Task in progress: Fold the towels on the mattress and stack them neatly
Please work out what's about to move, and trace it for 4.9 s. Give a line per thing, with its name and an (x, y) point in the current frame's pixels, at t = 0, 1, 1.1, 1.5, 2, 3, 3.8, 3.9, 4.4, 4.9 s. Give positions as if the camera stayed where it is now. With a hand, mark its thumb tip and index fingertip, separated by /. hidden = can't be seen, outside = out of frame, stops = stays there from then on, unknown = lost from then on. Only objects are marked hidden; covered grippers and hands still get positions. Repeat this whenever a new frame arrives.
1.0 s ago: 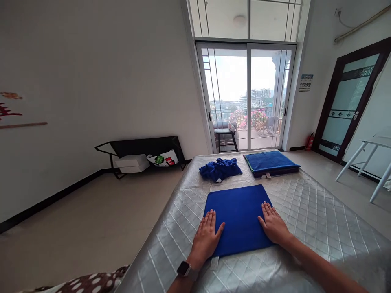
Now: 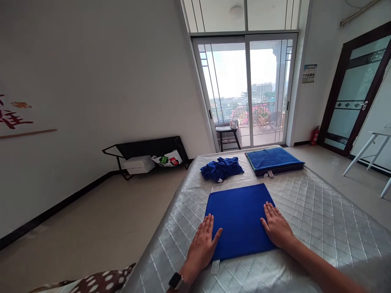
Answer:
left hand: (220, 230)/(213, 216) (218, 230)/(210, 217) (223, 224)/(215, 211) (260, 203)/(255, 194) (221, 207)/(215, 199) (223, 207)/(215, 199) (240, 195)/(234, 188) (227, 196)/(220, 190) (246, 194)/(241, 188) (221, 209)/(214, 200)
right hand: (260, 218)/(263, 204) (254, 204)/(258, 194) (254, 204)/(258, 194) (257, 206)/(257, 195) (254, 205)/(258, 194) (252, 191)/(255, 183) stops

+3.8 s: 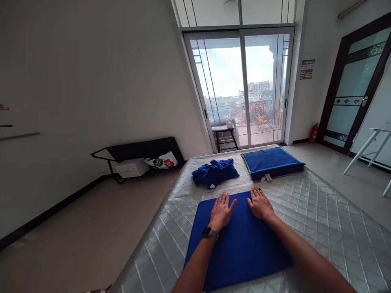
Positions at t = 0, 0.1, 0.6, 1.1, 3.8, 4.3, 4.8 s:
blue towel: (237, 237) (237, 237) (237, 237) (237, 237) (236, 243) (241, 273) (283, 225)
left hand: (234, 202)/(229, 194) (220, 204)/(213, 197) (240, 202)/(235, 194) (213, 219)/(206, 208) (185, 283)/(196, 273) unknown
right hand: (247, 198)/(251, 188) (247, 198)/(251, 188) (247, 198)/(250, 187) (247, 198)/(250, 188) (296, 260)/(286, 263) (306, 265)/(294, 258) (350, 185)/(332, 177)

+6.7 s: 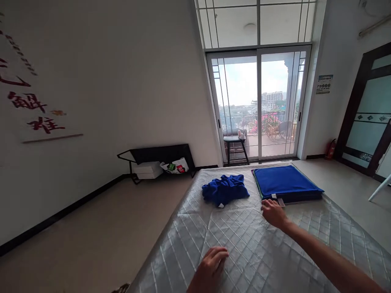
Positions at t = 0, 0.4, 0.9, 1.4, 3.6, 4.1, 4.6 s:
blue towel: (218, 191) (218, 191) (217, 198) (211, 233) outside outside outside
left hand: (224, 257)/(231, 257) (207, 252)/(216, 248) (204, 242)/(208, 233) (215, 255)/(217, 242) unknown
right hand: (265, 209)/(261, 208) (220, 210)/(218, 210) (217, 217)/(215, 216) (217, 281)/(207, 283) outside unknown

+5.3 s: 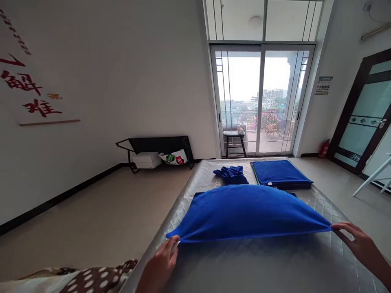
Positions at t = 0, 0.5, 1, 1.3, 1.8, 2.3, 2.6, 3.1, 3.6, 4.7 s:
blue towel: (247, 213) (243, 239) (248, 247) stops
right hand: (332, 227)/(329, 228) (339, 254)/(333, 254) (303, 237)/(295, 234) (243, 224)/(242, 212) (298, 210)/(300, 202) (296, 207)/(296, 199) (232, 223)/(233, 211) (287, 208)/(289, 200) (300, 206)/(300, 200) (267, 216)/(265, 205)

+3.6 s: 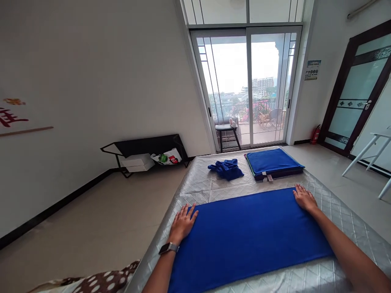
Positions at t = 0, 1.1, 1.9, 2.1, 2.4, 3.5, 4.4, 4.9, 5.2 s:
left hand: (195, 212)/(194, 203) (206, 214)/(209, 208) (186, 261)/(188, 240) (187, 247)/(188, 231) (200, 215)/(199, 205) (196, 214)/(195, 204) stops
right hand: (294, 191)/(294, 185) (263, 203)/(261, 193) (315, 220)/(316, 209) (294, 212)/(293, 201) (262, 208)/(263, 198) (273, 195)/(273, 187) (240, 206)/(239, 197) (289, 193)/(289, 186) (293, 192)/(294, 185)

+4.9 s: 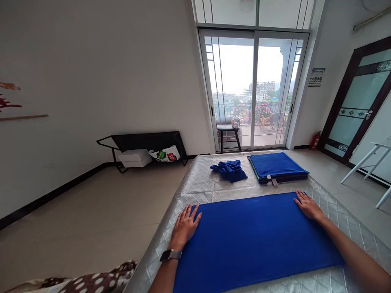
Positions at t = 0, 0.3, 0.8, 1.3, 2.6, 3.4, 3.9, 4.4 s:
blue towel: (252, 238) (252, 238) (252, 238) (255, 233) (245, 240) (211, 247) stops
left hand: (199, 215)/(197, 205) (198, 215)/(196, 205) (213, 211)/(211, 201) (354, 271)/(340, 265) (293, 245)/(279, 230) unknown
right hand: (293, 199)/(293, 191) (297, 198)/(298, 191) (301, 190)/(297, 190) (301, 190)/(297, 190) (277, 181)/(275, 182) (188, 208)/(184, 209) (188, 208)/(182, 209) (197, 191)/(198, 192)

